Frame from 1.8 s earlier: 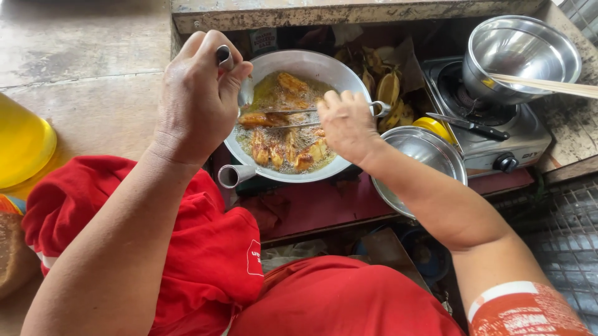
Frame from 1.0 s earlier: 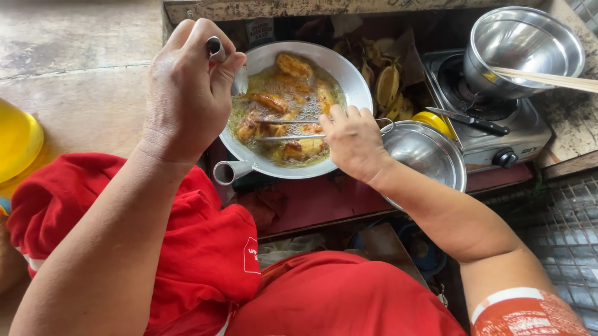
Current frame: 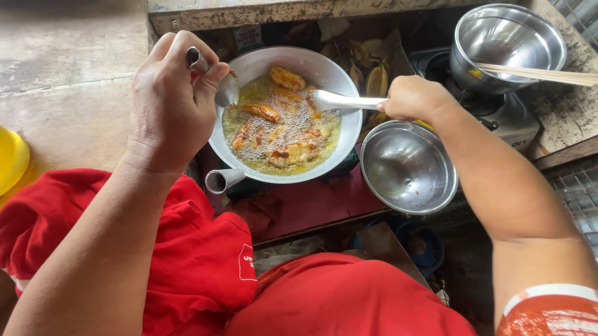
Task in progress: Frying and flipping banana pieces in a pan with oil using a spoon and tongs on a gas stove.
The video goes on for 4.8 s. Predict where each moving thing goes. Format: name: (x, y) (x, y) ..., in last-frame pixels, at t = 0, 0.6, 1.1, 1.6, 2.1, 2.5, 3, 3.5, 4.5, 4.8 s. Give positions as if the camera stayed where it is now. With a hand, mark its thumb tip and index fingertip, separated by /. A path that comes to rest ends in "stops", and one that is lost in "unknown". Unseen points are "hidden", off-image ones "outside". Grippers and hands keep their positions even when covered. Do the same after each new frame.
metal tongs: (364, 103) (357, 105) (355, 107) (353, 113) (365, 115) (362, 117) (347, 113) (344, 100) (341, 105) (346, 119)
long metal spoon: (209, 73) (214, 75) (214, 78) (216, 77) (211, 75) (218, 74) (282, 103) (272, 95) (241, 76) (224, 55)
left hand: (221, 64)/(212, 69) (227, 69)/(218, 74) (228, 71)/(218, 76) (227, 70)/(219, 75) (221, 66)/(214, 70) (225, 65)/(219, 68) (275, 113)/(286, 112) (281, 97)/(272, 98) (234, 52)/(225, 66) (217, 49)/(209, 55)
right hand: (378, 108)/(394, 114) (370, 116)/(390, 117) (380, 110)/(381, 108) (377, 116)/(375, 112) (387, 120)/(400, 122) (387, 126)/(391, 127) (365, 120)/(370, 133) (363, 108)/(366, 121) (362, 118)/(365, 131) (372, 133)/(386, 142)

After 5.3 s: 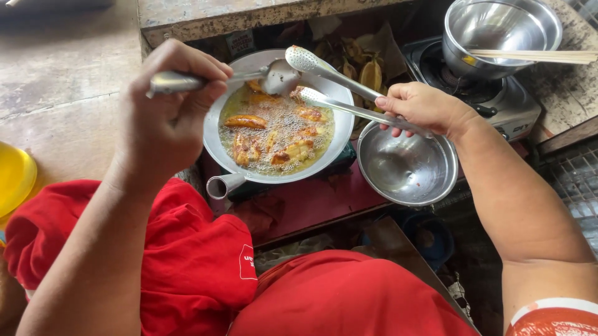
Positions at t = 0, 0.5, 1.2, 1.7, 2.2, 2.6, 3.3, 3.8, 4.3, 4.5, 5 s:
metal tongs: (360, 101) (358, 99) (345, 102) (359, 101) (338, 98) (364, 99) (353, 101) (335, 92) (310, 90) (321, 88) (314, 88)
long metal spoon: (229, 79) (289, 125) (301, 135) (276, 105) (296, 118) (255, 119) (277, 114) (259, 106) (272, 121) stops
left hand: (224, 80)/(219, 84) (256, 156)/(291, 162) (265, 211)/(313, 172) (242, 150)/(282, 140) (295, 151)/(311, 153) (244, 124)/(269, 119) (274, 132)/(287, 127) (237, 126)/(267, 112) (266, 132)/(286, 128) (244, 130)/(275, 117) (251, 130)/(280, 120)
right hand: (377, 101)/(383, 115) (370, 97)/(378, 111) (351, 101)/(366, 115) (370, 105)/(380, 119) (354, 108)/(371, 123) (383, 129)/(397, 110) (376, 95)/(370, 99) (359, 80)/(364, 93) (330, 80)/(339, 86) (336, 76)/(352, 84) (337, 79)/(340, 83)

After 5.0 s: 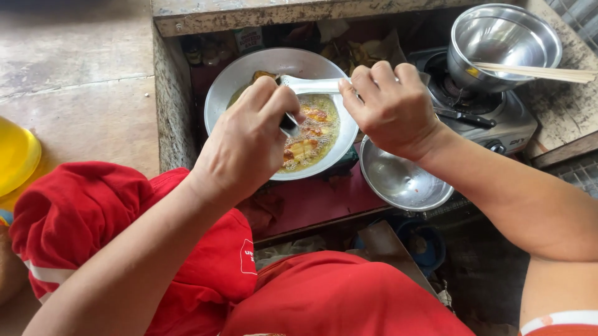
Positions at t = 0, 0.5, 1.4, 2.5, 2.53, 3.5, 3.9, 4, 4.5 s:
metal tongs: (325, 86) (361, 104) (419, 177) hidden hidden hidden hidden hidden hidden
long metal spoon: (285, 112) (265, 89) (287, 109) (353, 146) (354, 146) (359, 148) (355, 139) (358, 140) (367, 130)
red cloth: (192, 261) (192, 261) (192, 261) (192, 261) (192, 261) (231, 221) (254, 205) stops
left hand: (262, 124)/(293, 115) (275, 90)/(267, 90) (293, 114)/(293, 109) (191, 198)/(100, 185) (154, 210)/(44, 215) (202, 229)/(184, 213) (258, 194)/(210, 181) (261, 191)/(223, 180) (248, 177)/(213, 164)
right hand: (349, 79)/(352, 83) (383, 111)/(381, 120) (437, 193)/(443, 185) (400, 160)/(381, 153) (400, 159)/(381, 152) (402, 174)/(380, 154) (398, 170)/(382, 151) (401, 166)/(385, 148) (416, 167)/(401, 144)

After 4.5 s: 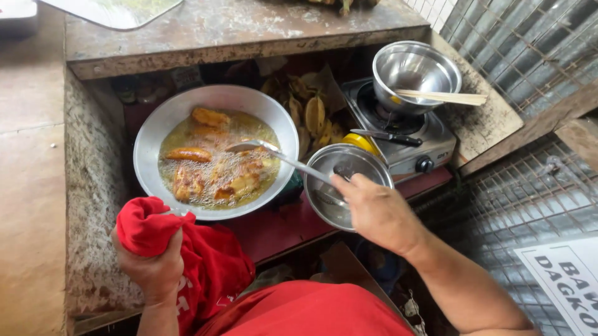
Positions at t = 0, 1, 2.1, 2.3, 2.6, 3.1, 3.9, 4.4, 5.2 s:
long metal spoon: (299, 165) (282, 186) (247, 154) (226, 150) (250, 168) (275, 136) (242, 171) (254, 169) (291, 200)
fried banana piece: (211, 118) (211, 118) (211, 118) (211, 118) (211, 118) (199, 133) (171, 159) (168, 170) (203, 133)
fried banana piece: (189, 155) (189, 155) (149, 170) (155, 169) (143, 182) stops
fried banana piece: (237, 187) (216, 168) hidden hidden hidden (218, 200) (218, 200) (218, 200) (210, 206)
fried banana piece: hidden (222, 156) (200, 188) stops
left hand: (180, 224)/(137, 215) (187, 231)/(141, 215) (181, 229)/(137, 217) (180, 226)/(135, 216) (178, 223)/(134, 213) (178, 228)/(133, 219) (179, 232)/(130, 224) (177, 231)/(127, 223) (175, 235)/(127, 227)
right hand: (348, 197)/(332, 176) (340, 211)/(316, 196) (302, 178)/(278, 161) (279, 172)/(253, 156) (306, 186)/(278, 171) (322, 163)/(306, 149) (295, 191)/(279, 179) (304, 194)/(285, 179) (357, 223)/(334, 201)

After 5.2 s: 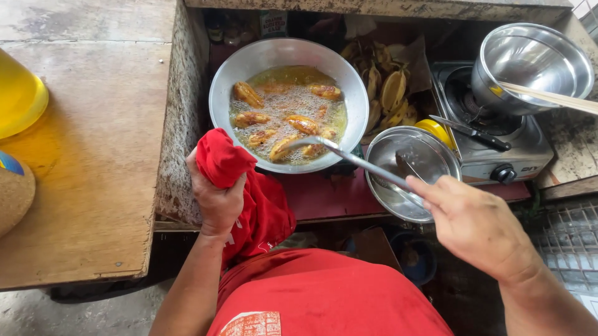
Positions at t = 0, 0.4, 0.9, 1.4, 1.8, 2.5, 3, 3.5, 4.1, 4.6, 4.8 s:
long metal spoon: (360, 163) (328, 151) (332, 147) (335, 151) (362, 162) (341, 159) (328, 115) (322, 95) (336, 111) (350, 84) (343, 86)
fried banana piece: (248, 94) (248, 94) (248, 94) (248, 94) (248, 94) (248, 94) (248, 94) (307, 73) (267, 87) stops
fried banana piece: (261, 137) (256, 110) stops
fried banana piece: (283, 147) (271, 122) hidden hidden hidden hidden hidden hidden hidden hidden hidden
fried banana piece: (320, 143) (320, 143) (320, 143) (320, 143) (294, 140) (278, 134) (277, 141) stops
right hand: (425, 204)/(405, 176) (385, 189)/(361, 167) (390, 189)/(365, 165) (400, 189)/(371, 167) (438, 194)/(405, 177) (398, 189)/(372, 173) (383, 153)/(358, 133) (377, 135)/(355, 112) (380, 143)/(363, 126) (391, 123)/(377, 107) (373, 115)/(364, 104)

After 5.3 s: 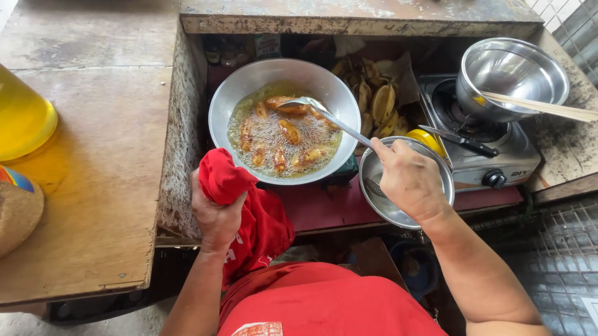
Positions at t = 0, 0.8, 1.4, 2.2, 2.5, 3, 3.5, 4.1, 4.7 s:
long metal spoon: (341, 125) (323, 122) (345, 148) (351, 145) (356, 139) (352, 173) (367, 179) (385, 160) (358, 112)
red cloth: (249, 207) (247, 206) (247, 209) (244, 213) (234, 216) (220, 235) (227, 222) (253, 217) (273, 224)
fried banana piece: (290, 132) (290, 132) (291, 145) (258, 147) stops
left hand: (249, 186)/(216, 163) (254, 185)/(216, 159) (253, 189)/(218, 167) (260, 185)/(225, 162) (245, 188)/(217, 160) (232, 218)/(207, 207) (234, 201)/(225, 212) (268, 203)/(241, 182) (280, 208)/(245, 185)
right hand: (387, 157)/(372, 144) (359, 157)/(347, 139) (401, 188)/(384, 165) (396, 178)/(383, 152) (399, 168)/(386, 145) (397, 195)/(388, 178) (411, 200)/(407, 190) (429, 194)/(426, 182) (394, 131)/(390, 135)

